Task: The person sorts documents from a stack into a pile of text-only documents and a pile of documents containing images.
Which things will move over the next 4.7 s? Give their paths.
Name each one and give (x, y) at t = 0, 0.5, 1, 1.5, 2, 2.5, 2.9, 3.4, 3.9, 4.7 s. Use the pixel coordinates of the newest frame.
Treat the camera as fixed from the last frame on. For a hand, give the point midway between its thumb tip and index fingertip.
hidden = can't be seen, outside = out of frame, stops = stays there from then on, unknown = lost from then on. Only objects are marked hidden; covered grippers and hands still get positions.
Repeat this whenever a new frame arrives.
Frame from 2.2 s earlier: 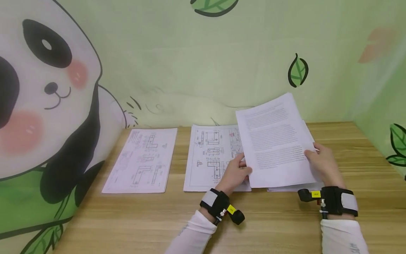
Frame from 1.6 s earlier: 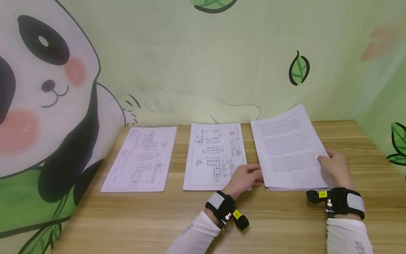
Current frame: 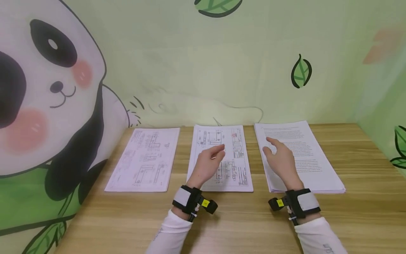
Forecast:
technical drawing sheet: (145, 159) (145, 159) (145, 159) (145, 159) (145, 159) (147, 158) (149, 158) (154, 157) (161, 157) (172, 140)
left hand: (221, 146) (186, 141) (168, 151) (144, 152) (131, 161) (132, 163) (131, 163) (135, 161) (140, 159) (147, 148)
right hand: (259, 141) (228, 147) (204, 154) (182, 158) (171, 164) (177, 159) (176, 159) (174, 160) (177, 164) (194, 152)

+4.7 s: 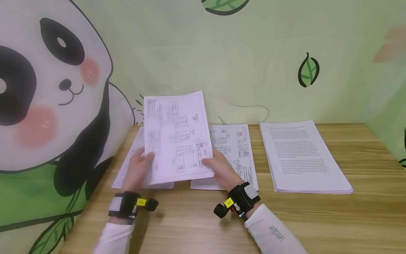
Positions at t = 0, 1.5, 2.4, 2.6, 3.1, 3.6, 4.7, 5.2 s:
technical drawing sheet: (178, 138) (226, 153) stops
technical drawing sheet with red stamp: (134, 154) (134, 154) (134, 154) (134, 154) (134, 154) (134, 154) (153, 156) (154, 156)
left hand: (152, 146) (199, 152) (191, 153) (191, 153) (181, 151) (149, 152) (136, 160) (139, 161)
right hand: (199, 151) (246, 150) (247, 149) (246, 147) (236, 143) (206, 145) (180, 156) (181, 156)

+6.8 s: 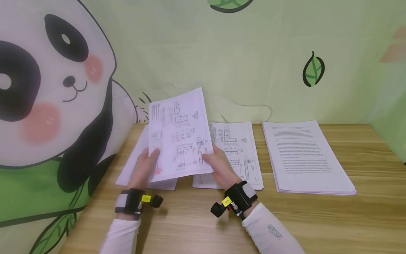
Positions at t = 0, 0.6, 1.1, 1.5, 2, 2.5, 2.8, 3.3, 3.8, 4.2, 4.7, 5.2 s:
technical drawing sheet with red stamp: (180, 135) (214, 133) (226, 143) (229, 152) stops
printed text sheet: (140, 152) (140, 152) (140, 152) (140, 152) (140, 152) (140, 152) (140, 152) (140, 152) (140, 152) (160, 154) (163, 153) (170, 153)
left hand: (157, 145) (187, 140) (198, 150) (200, 153) (199, 155) (196, 154) (188, 151) (158, 148) (146, 153) (144, 157) (147, 157) (150, 158)
right hand: (200, 146) (235, 137) (245, 145) (247, 151) (249, 151) (253, 148) (243, 142) (212, 141) (192, 149) (184, 154) stops

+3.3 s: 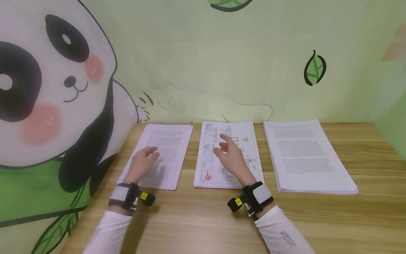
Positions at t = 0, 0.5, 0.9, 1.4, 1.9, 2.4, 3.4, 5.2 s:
printed text sheet: (157, 155) (157, 155) (159, 155) (164, 155) (170, 155) (176, 151) (221, 131) (307, 147)
left hand: (159, 148) (146, 153) (145, 157) (147, 157) (151, 157) (155, 155) (194, 141) (272, 167)
right hand: (213, 141) (193, 148) (185, 154) (186, 151) (184, 154) (192, 154) (240, 138) (322, 149)

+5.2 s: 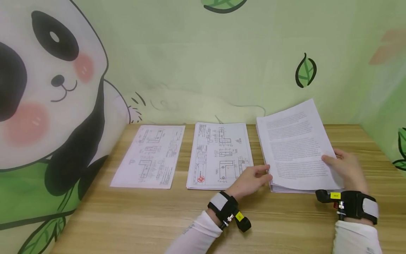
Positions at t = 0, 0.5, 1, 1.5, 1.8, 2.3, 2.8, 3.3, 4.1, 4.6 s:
printed text sheet: (298, 147) (299, 153) (296, 155) stops
left hand: (264, 168) (266, 172) (267, 174) (264, 168) (248, 156) (213, 137) (171, 139) (137, 146) (133, 153) (132, 152)
right hand: (313, 150) (315, 153) (312, 151) (304, 147) (294, 140) (267, 135) (230, 141) (200, 146) (170, 159) (178, 155)

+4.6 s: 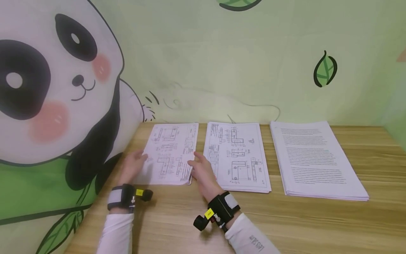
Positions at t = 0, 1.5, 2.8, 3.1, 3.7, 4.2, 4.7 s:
bunch of technical drawing sheets: (169, 153) (179, 140) (166, 136) (175, 126) (216, 130) (234, 145) (235, 153)
left hand: (146, 150) (152, 142) (147, 143) (154, 136) (193, 135) (207, 143) (208, 149)
right hand: (190, 154) (196, 147) (198, 143) (205, 136) (234, 137) (250, 145) (252, 149)

